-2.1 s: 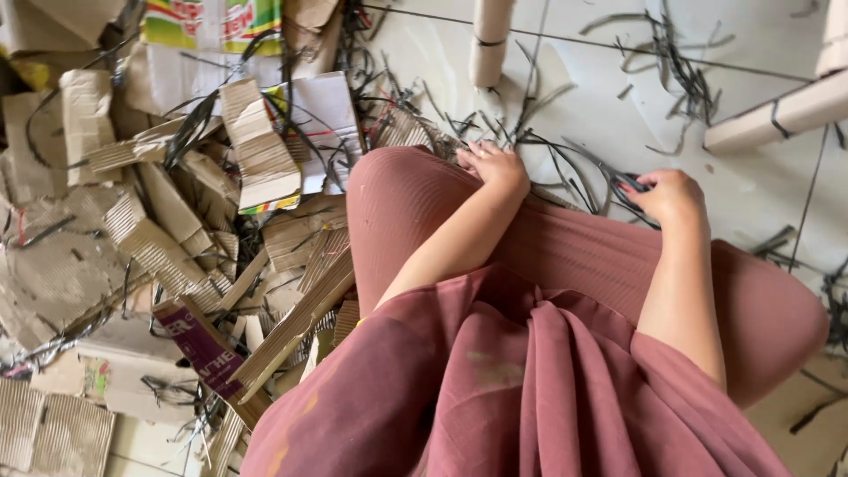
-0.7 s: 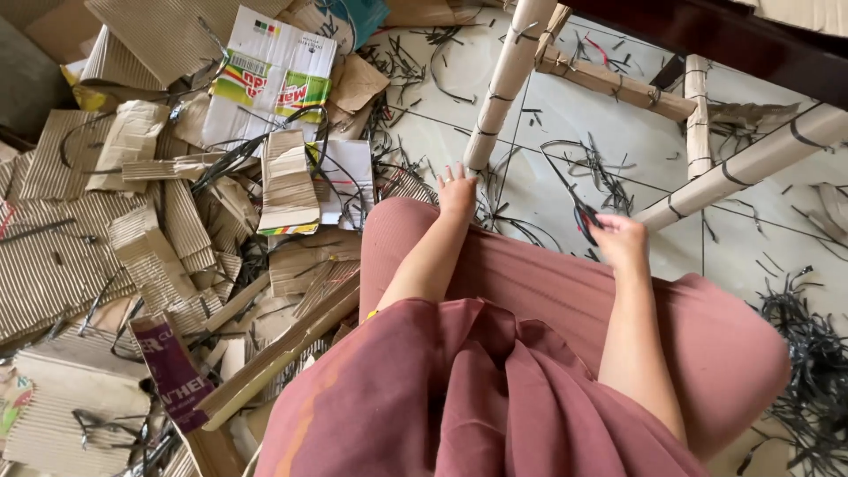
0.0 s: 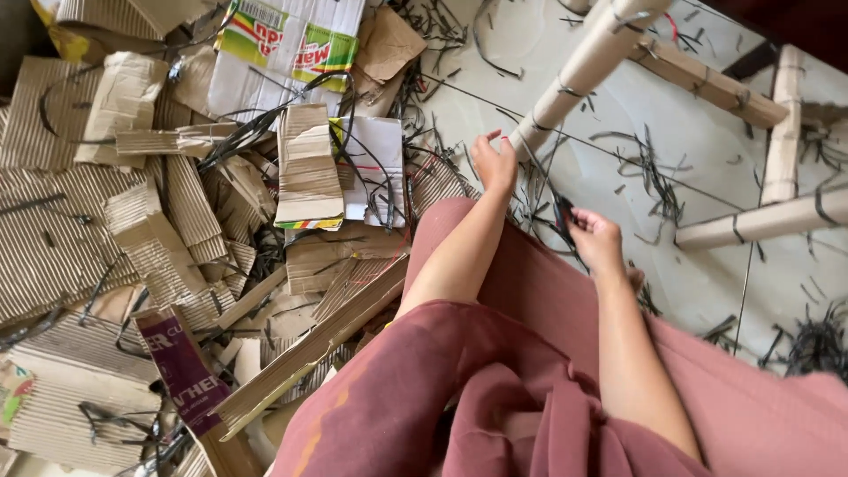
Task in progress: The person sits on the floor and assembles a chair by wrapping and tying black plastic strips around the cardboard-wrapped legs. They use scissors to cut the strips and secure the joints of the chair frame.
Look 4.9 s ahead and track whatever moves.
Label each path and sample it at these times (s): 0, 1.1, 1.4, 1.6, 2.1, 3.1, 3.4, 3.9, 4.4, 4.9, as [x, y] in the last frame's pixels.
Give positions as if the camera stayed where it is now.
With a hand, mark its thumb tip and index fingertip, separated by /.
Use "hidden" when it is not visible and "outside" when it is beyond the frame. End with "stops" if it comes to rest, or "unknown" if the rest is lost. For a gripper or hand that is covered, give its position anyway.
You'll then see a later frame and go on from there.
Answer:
black scissors: [556, 201] [530, 220] [534, 203] [553, 178] stops
black plastic strip: [480, 46] [487, 36] [506, 56] [598, 114] [667, 176] [631, 177] [631, 181] [629, 197] [647, 165] [644, 154]
left hand: [506, 142]/[501, 135] [473, 82]/[476, 85] [513, 86]/[508, 77] [585, 137]/[582, 136] [647, 190]/[651, 191] [628, 182]/[625, 177] [630, 184]/[625, 179] [633, 182]/[634, 179] [638, 184]/[633, 180] [645, 186]/[638, 183]
right hand: [563, 219]/[569, 213] [531, 249]/[536, 240] [541, 227]/[548, 226] [599, 195]/[596, 201] [659, 186]/[656, 184] [631, 193]/[633, 191] [626, 198]/[630, 199] [631, 185]/[637, 180] [649, 175]/[652, 184] [654, 174]/[656, 185]

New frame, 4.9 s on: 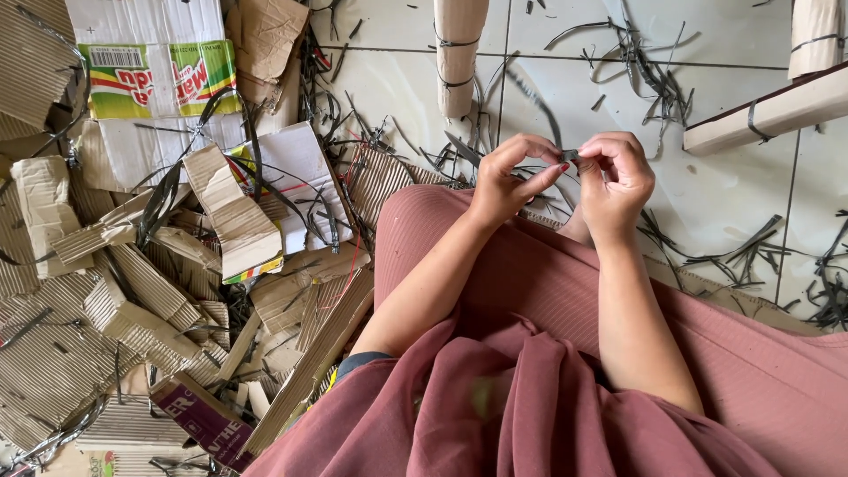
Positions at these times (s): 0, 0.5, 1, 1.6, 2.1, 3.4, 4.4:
black plastic strip: [553, 127] [557, 148] [583, 122] [545, 124] [541, 126] [526, 125] [540, 101]
right hand: [581, 139]/[584, 157] [577, 143]/[583, 159] [568, 148]/[573, 152] [571, 147]/[580, 158] [574, 143]/[579, 159] [561, 148]/[567, 162] [567, 146]/[573, 160]

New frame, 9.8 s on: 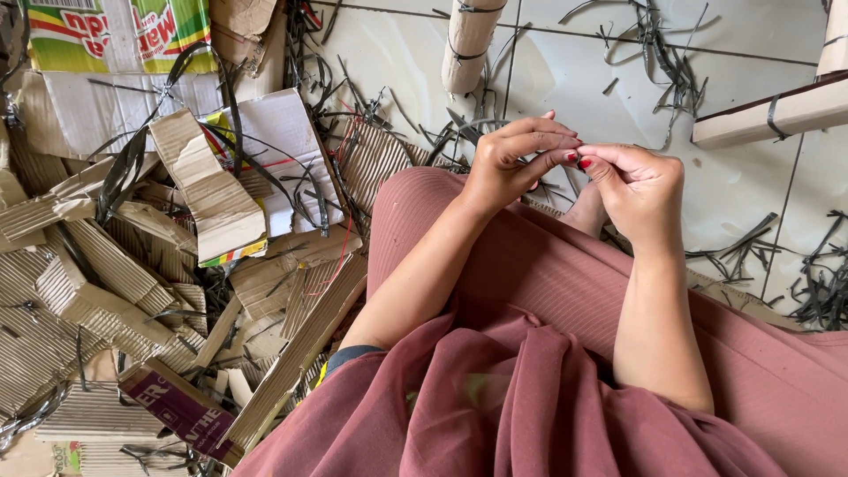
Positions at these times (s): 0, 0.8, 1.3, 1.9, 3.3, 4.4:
black plastic strip: [570, 164] [576, 161] [577, 161] [577, 160] [540, 122] [543, 131]

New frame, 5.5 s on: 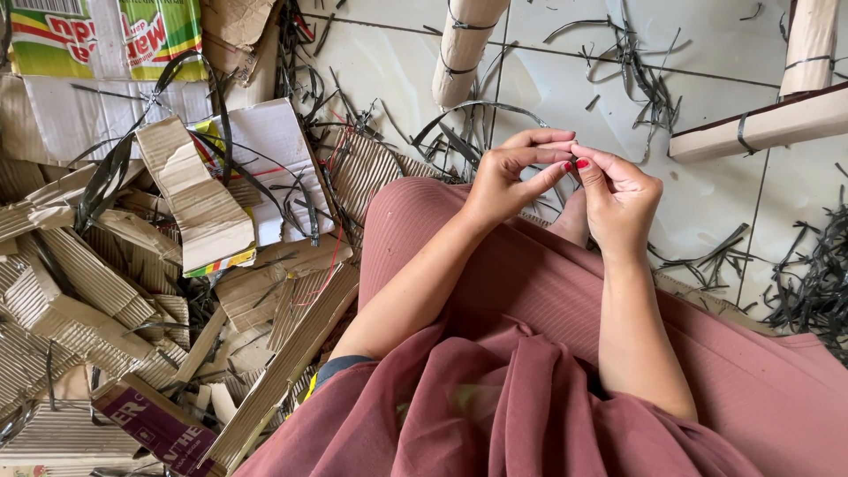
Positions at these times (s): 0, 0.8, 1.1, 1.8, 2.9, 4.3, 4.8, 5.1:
black plastic strip: [517, 110] [512, 107] [511, 115] [509, 115] [509, 115] [561, 159] [595, 132] [562, 129]
left hand: [569, 169]/[573, 157] [567, 167]/[571, 156] [565, 164]/[570, 156] [561, 162]/[562, 159] [561, 164]/[561, 163] [557, 161]/[556, 158] [570, 169]/[566, 159] [564, 152]/[568, 153]
right hand: [583, 151]/[573, 144] [581, 152]/[572, 145] [581, 156]/[571, 146] [577, 157]/[568, 147] [576, 155]/[564, 147] [579, 165]/[577, 161] [572, 168]/[571, 164] [584, 168]/[582, 164]

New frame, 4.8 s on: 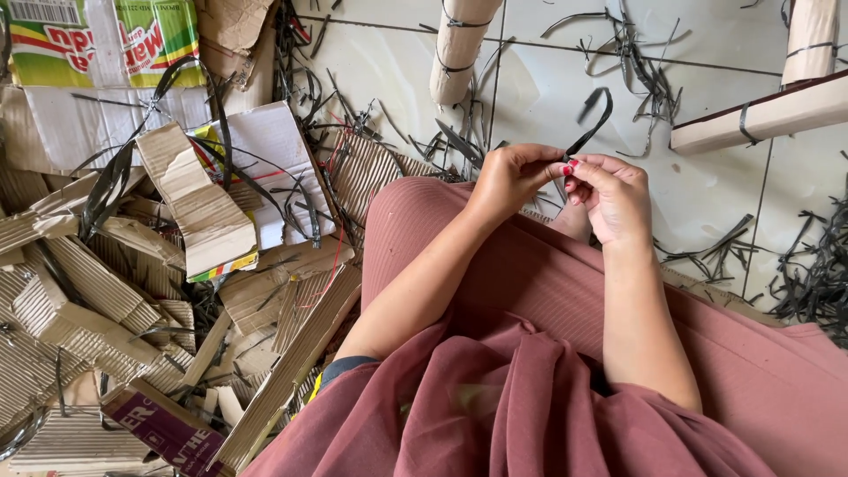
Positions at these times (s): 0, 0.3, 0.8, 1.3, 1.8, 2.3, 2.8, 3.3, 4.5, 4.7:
black plastic strip: [594, 126] [560, 124] [579, 131] [687, 150] [737, 168] [691, 198] [660, 166] [644, 173] [640, 193] [635, 194]
left hand: [569, 165]/[565, 154] [562, 148]/[566, 148] [507, 122]/[506, 121] [403, 130]/[406, 138] [489, 75]/[496, 90] [455, 90]/[458, 84] [643, 174]/[649, 140] [645, 160]/[647, 155] [667, 168]/[659, 159] [660, 167]/[654, 162]
right hand: [571, 164]/[570, 159] [583, 162]/[581, 159] [656, 155]/[652, 154] [788, 182]/[792, 165] [817, 197]/[824, 200] [792, 192]/[793, 179] [683, 157]/[683, 152] [681, 158]/[675, 149] [662, 169]/[671, 151] [659, 169]/[666, 162]

